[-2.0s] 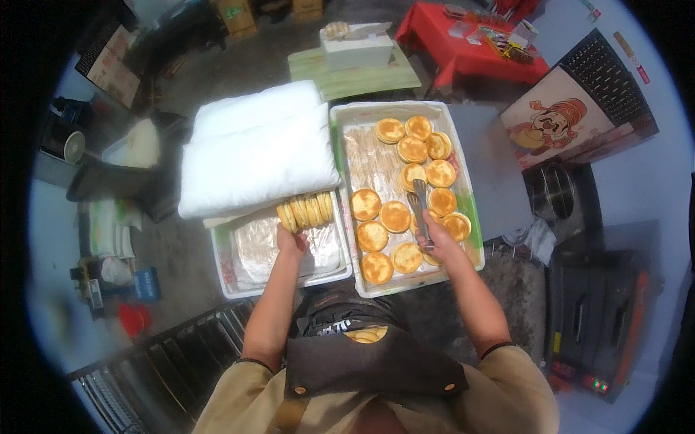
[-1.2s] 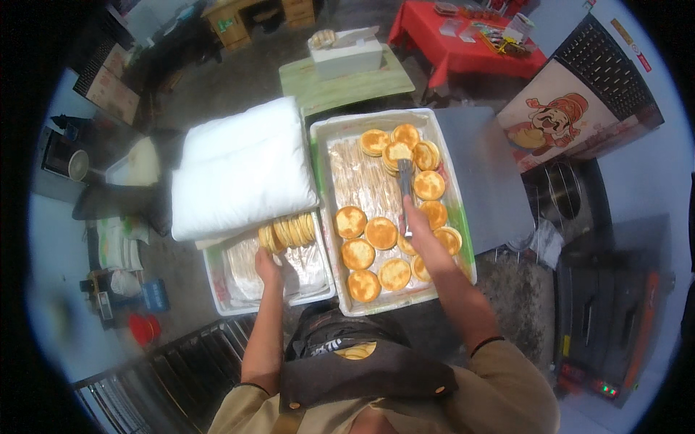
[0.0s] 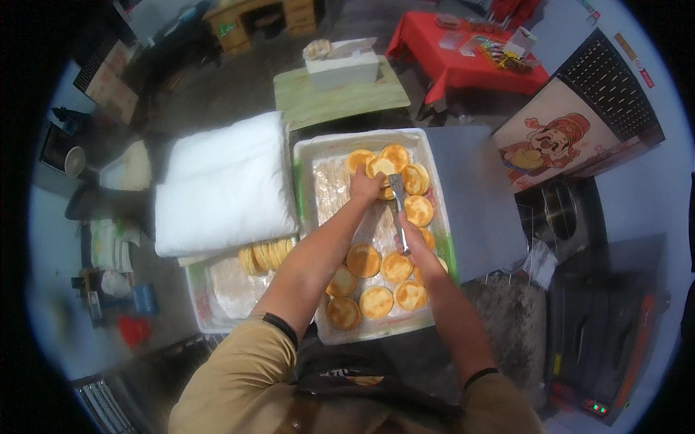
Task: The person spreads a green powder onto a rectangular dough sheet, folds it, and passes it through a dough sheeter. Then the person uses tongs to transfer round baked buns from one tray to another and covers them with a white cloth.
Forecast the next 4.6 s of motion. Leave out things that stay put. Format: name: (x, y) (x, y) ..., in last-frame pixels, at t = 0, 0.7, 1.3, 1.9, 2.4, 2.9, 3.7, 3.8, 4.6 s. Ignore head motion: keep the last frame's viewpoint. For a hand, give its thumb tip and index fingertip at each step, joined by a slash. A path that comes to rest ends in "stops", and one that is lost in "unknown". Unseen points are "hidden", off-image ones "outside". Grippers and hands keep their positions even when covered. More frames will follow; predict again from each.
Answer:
metal tongs: (399, 206) (302, 301) (297, 302) (362, 183) (393, 169) (389, 171) (383, 178) (385, 180) (248, 288)
round golden bun: (380, 168) (245, 286) (242, 262) (249, 263) (249, 263) (249, 263) (249, 263) (249, 263) hidden
round golden bun: (386, 187) (288, 276) (263, 258) (263, 258) (263, 258) (263, 258) (263, 258) (263, 258) hidden
round golden bun: (361, 162) (361, 162) (361, 162) (357, 164) (395, 154) (388, 154) (372, 158) (374, 160) (230, 272)
round golden bun: (394, 156) (394, 156) (394, 156) (394, 156) (394, 156) (389, 162) (379, 164) (381, 166) (248, 265)
left hand: (382, 172)/(363, 162) (263, 279)/(265, 264) (250, 254)/(263, 251) (222, 277)/(244, 278) (226, 288)/(247, 291) (223, 291)/(239, 290) (234, 258)/(232, 261) (233, 257)/(229, 258) (233, 267)/(246, 254)
right hand: (401, 212)/(395, 225) (309, 322)/(319, 299) (303, 329)/(321, 313) (364, 189)/(359, 200) (391, 181)/(386, 190) (384, 182)/(375, 193) (394, 191)/(389, 202) (391, 199)/(387, 211) (261, 313)/(266, 319)

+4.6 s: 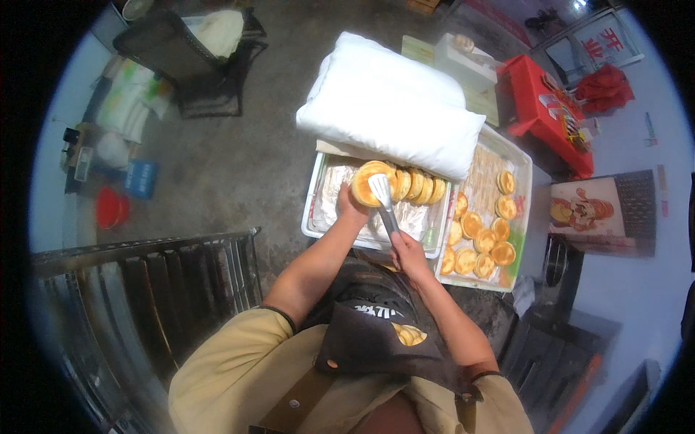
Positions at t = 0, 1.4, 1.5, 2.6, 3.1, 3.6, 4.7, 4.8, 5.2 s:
metal tongs: (386, 206) (481, 232) (482, 228) (501, 189) (497, 183) (501, 176) (360, 205) (368, 211) (446, 237)
round golden bun: (372, 183) (353, 171) (353, 170) (350, 170) (350, 170) (350, 170) hidden hidden hidden
round golden bun: (386, 184) (374, 176) (374, 176) (374, 176) (374, 176) (374, 176) hidden hidden hidden
round golden bun: (506, 206) (506, 206) (506, 206) (517, 179) (516, 177) (515, 169) (334, 170) (332, 165) (331, 163)
round golden bun: (506, 182) (506, 182) (506, 182) (506, 182) (507, 179) (505, 171) (346, 169) stops
left hand: (344, 179)/(362, 173) (349, 160)/(361, 163) (347, 159)/(359, 163) (327, 185)/(340, 194) (336, 194)/(347, 201) (334, 209)/(346, 211) (325, 169)/(339, 167) (327, 165)/(336, 164) (333, 160)/(338, 163)
right hand: (393, 234)/(388, 242) (483, 240)/(469, 247) (485, 236)/(471, 242) (496, 195)/(487, 195) (494, 189)/(482, 192) (496, 183)/(484, 183) (369, 226)/(379, 216) (382, 235)/(388, 227) (451, 266)/(445, 263)

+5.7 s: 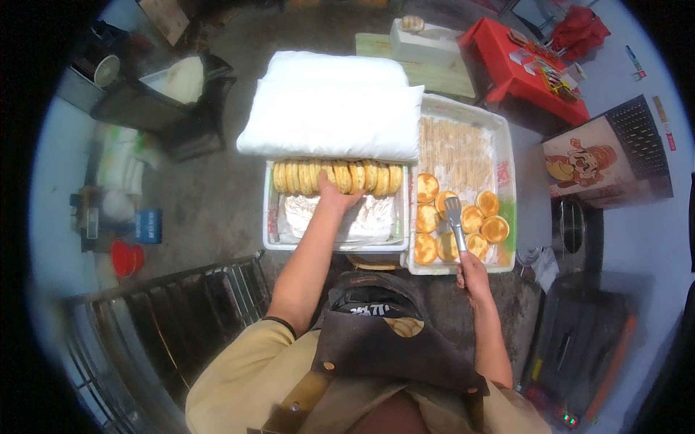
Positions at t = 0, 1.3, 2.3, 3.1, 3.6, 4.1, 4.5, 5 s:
metal tongs: (456, 225) (445, 184) (444, 206) (423, 197) (442, 202) (418, 201) (439, 216) (472, 191)
round golden bun: (426, 188) (420, 190) (427, 217) (419, 218) (430, 220) (389, 215) (382, 217) (369, 211)
round golden bun: (426, 218) (426, 218) (426, 218) (427, 221) (426, 213) (394, 202) (395, 215) (390, 210)
left hand: (322, 171)/(340, 174) (339, 251)/(336, 247) (384, 269)/(383, 266) (428, 227)/(406, 229) (433, 231)/(404, 224) (384, 216)/(372, 203) (379, 196)/(395, 201) (358, 200)/(367, 203)
right hand: (464, 250)/(458, 257) (462, 184)/(465, 192) (467, 201)/(466, 198) (437, 183)/(443, 174) (466, 198)/(460, 188) (452, 213)/(459, 202) (459, 232)/(473, 226) (491, 196)/(491, 190)

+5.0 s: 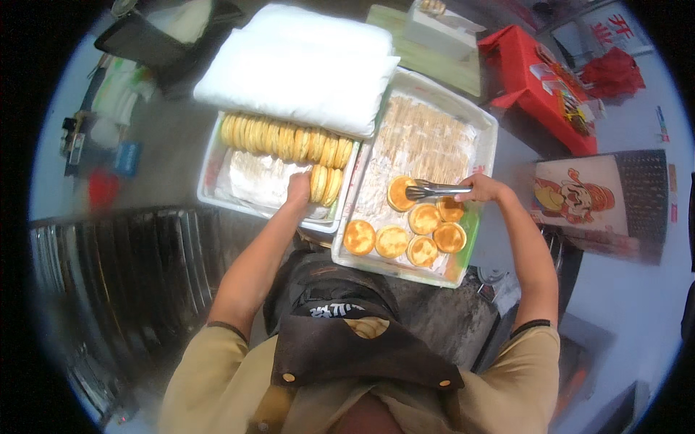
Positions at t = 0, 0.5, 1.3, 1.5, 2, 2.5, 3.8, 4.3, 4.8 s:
metal tongs: (437, 190) (390, 196) (395, 207) (381, 217) (389, 220) (315, 192) (441, 194) (434, 192) (426, 201)
round golden bun: (403, 194) (363, 205) (355, 233) (353, 237) (364, 233) (290, 182) stops
round golden bun: (359, 237) (359, 237) (359, 237) (359, 237) (375, 241) (299, 184) stops
left hand: (308, 169)/(319, 174) (289, 175)/(290, 173) (315, 254)/(312, 247) (317, 257)/(313, 250) (325, 256)/(319, 243) (279, 169)/(293, 167) (255, 174)/(270, 178) (244, 184)/(252, 190) (306, 274)/(306, 268)
right hand: (456, 201)/(459, 194) (416, 193)/(419, 194) (418, 205)/(419, 198) (402, 208)/(408, 204) (414, 214)/(414, 214) (335, 209)/(359, 209) (462, 194)/(464, 184) (452, 184)/(459, 177) (446, 194)/(448, 190)

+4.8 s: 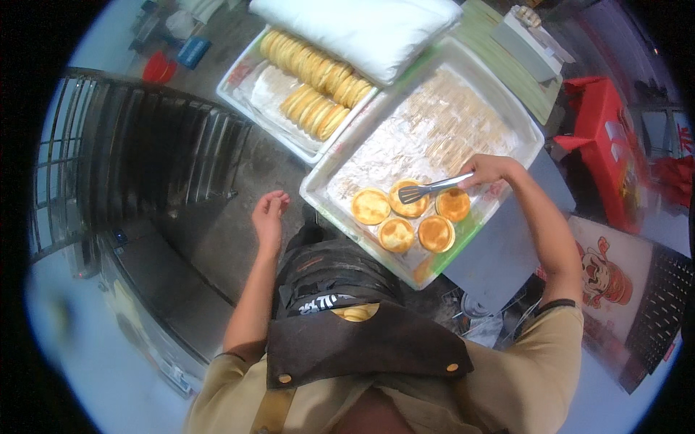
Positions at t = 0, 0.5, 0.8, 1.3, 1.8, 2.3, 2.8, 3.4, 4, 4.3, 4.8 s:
metal tongs: (433, 188) (417, 188) (413, 195) (413, 198) (423, 161) (395, 260) (429, 247) (442, 226) (443, 225) (453, 207) (394, 189)
round golden bun: (408, 199) (368, 208) (369, 209) (374, 210) (277, 106) (286, 88) stops
round golden bun: (370, 206) (370, 206) (371, 216) (376, 218) (289, 112) (292, 96) stops
round golden bun: (437, 233) (437, 233) (437, 233) (437, 233) (437, 233) (437, 233) (443, 217) (455, 203) (469, 183) (468, 177) (356, 117)
round golden bun: (453, 204) (453, 204) (453, 204) (453, 204) (453, 204) (453, 204) (453, 204) (453, 204) (453, 204) (463, 183) (354, 131)
left hand: (277, 197)/(281, 192) (357, 214)/(350, 185) (359, 217)/(357, 192) (367, 220)/(368, 196) (277, 96)/(297, 97) (288, 87)/(306, 90) (289, 85)/(293, 99) (410, 174)/(416, 157) (457, 168)/(458, 155) (463, 170)/(463, 168) (341, 111)/(367, 106)
right hand: (457, 189)/(462, 189) (442, 192)/(445, 184) (437, 194)/(445, 192) (437, 197)/(443, 192) (448, 189)/(437, 197) (393, 275)/(369, 270) (418, 258)/(419, 278) (429, 245)/(415, 253) (426, 241)/(407, 248) (433, 222)/(421, 225) (386, 233)/(378, 233)

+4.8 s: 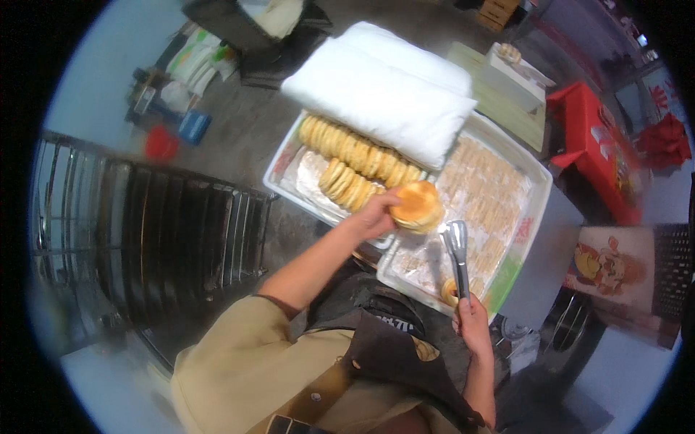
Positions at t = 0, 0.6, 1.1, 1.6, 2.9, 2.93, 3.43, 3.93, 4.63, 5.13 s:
metal tongs: (458, 258) (476, 275) (489, 287) (484, 281) (392, 199) (388, 196) (317, 148) (346, 134) (448, 213) (481, 196)
round golden bun: (416, 203) (319, 162) (313, 163) (299, 160) (311, 154) (315, 156) hidden hidden (324, 173) (324, 173)
round golden bun: (419, 217) (328, 170) (325, 170) (314, 168) hidden hidden hidden hidden hidden hidden
round golden bun: (450, 291) (450, 291) (450, 291) (454, 290) (369, 187) (365, 183) (295, 154) (301, 158) stops
left hand: (402, 200)/(418, 189) (308, 153)/(327, 156) (329, 168)/(328, 159) (298, 158)/(304, 158) (317, 159)/(296, 149) (321, 161)/(299, 149) (342, 189)/(321, 168) (315, 162)/(308, 165) (334, 176)/(355, 191) (346, 182)/(362, 183)
right hand: (462, 295)/(450, 295) (479, 295)/(463, 303) (497, 306)/(505, 310) (500, 282)/(514, 272) (425, 217)/(431, 232) (419, 212)/(426, 229) (339, 145)/(371, 156) (372, 139)/(406, 157) (446, 242)/(433, 253) (461, 216)/(464, 219)

